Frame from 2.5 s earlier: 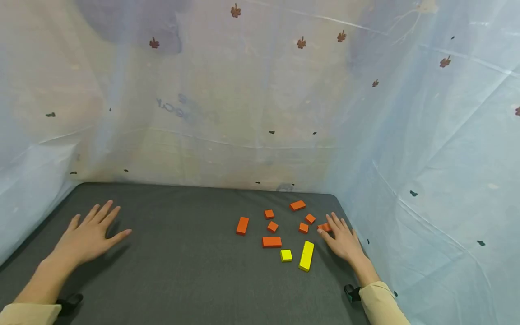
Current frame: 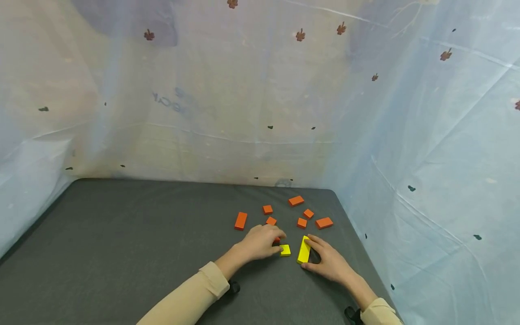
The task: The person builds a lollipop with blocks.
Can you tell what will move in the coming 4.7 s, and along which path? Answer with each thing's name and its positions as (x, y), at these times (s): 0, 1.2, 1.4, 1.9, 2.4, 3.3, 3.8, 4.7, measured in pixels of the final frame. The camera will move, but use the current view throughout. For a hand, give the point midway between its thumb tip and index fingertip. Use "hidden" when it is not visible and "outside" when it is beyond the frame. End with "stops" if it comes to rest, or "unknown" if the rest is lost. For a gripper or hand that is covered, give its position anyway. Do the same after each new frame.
small yellow square block: (285, 250) (280, 244) (272, 237) (236, 221) (213, 219) (206, 235) (206, 236) (207, 243)
long yellow block: (305, 250) (301, 247) (294, 240) (261, 229) (225, 244) (204, 270) stops
left hand: (281, 247) (278, 248) (269, 241) (233, 225) (209, 225) (201, 238) (202, 236) (203, 243)
right hand: (300, 254) (297, 249) (291, 244) (256, 234) (220, 249) (198, 276) (197, 278) (197, 281)

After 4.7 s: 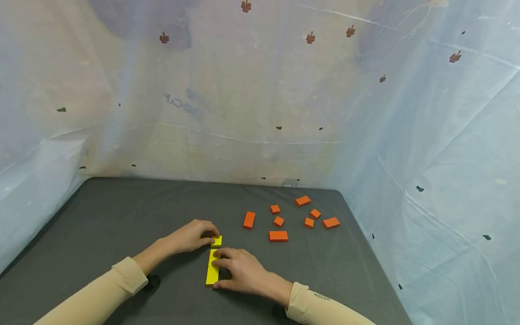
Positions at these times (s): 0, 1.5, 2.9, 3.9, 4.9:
orange rectangular block: (249, 219) (249, 219) (249, 219) (250, 219) (229, 226)
right hand: (208, 278) (210, 274) (242, 219) (243, 222) (224, 228)

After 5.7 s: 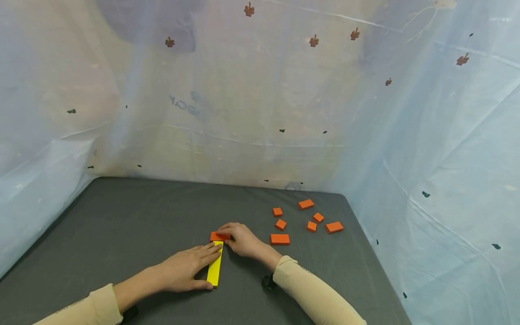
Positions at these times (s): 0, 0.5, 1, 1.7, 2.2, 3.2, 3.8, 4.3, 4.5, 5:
small orange square block: (280, 224) (280, 224) (280, 224) (280, 224) (280, 224) (277, 221) (252, 213) (231, 217) (224, 222) (217, 227)
right hand: (216, 239) (216, 239) (216, 239) (262, 219) (277, 222) (273, 222) (248, 214) (226, 219) (220, 222) (212, 228)

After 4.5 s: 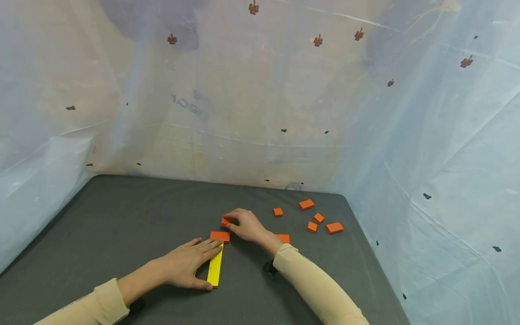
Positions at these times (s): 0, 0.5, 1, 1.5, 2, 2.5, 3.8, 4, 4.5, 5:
small orange square block: (225, 222) (218, 227) stops
right hand: (221, 222) (213, 227) (212, 227) (212, 227) (231, 211) (264, 203) (275, 213) stops

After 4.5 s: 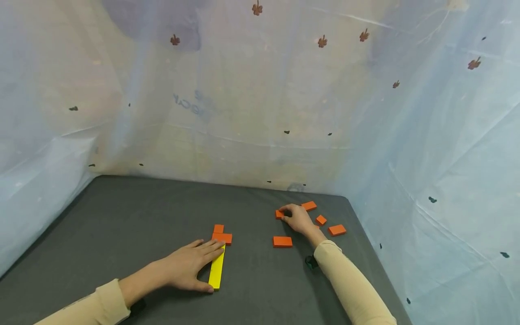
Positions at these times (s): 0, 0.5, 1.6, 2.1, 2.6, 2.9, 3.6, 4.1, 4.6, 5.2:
small orange square block: (279, 214) (277, 214) (239, 218) (231, 226) (229, 228) stops
right hand: (276, 215) (274, 215) (235, 220) (227, 226) (226, 229) (227, 228) (226, 229) (225, 229) (228, 227) (256, 221)

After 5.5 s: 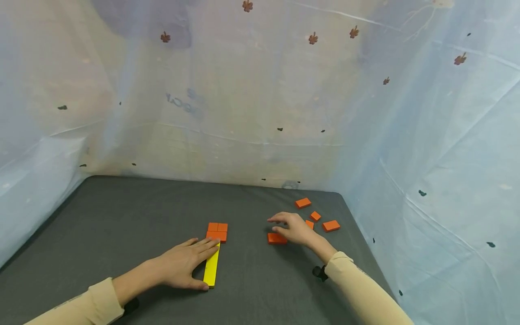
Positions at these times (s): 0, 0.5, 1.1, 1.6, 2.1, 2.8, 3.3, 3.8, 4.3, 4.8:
orange rectangular block: (277, 238) (277, 238) (276, 242) (272, 243) (253, 222) (219, 216) (205, 221) stops
right hand: (267, 226) (272, 240) (272, 244) (267, 245) (247, 225) (212, 217) (199, 221) stops

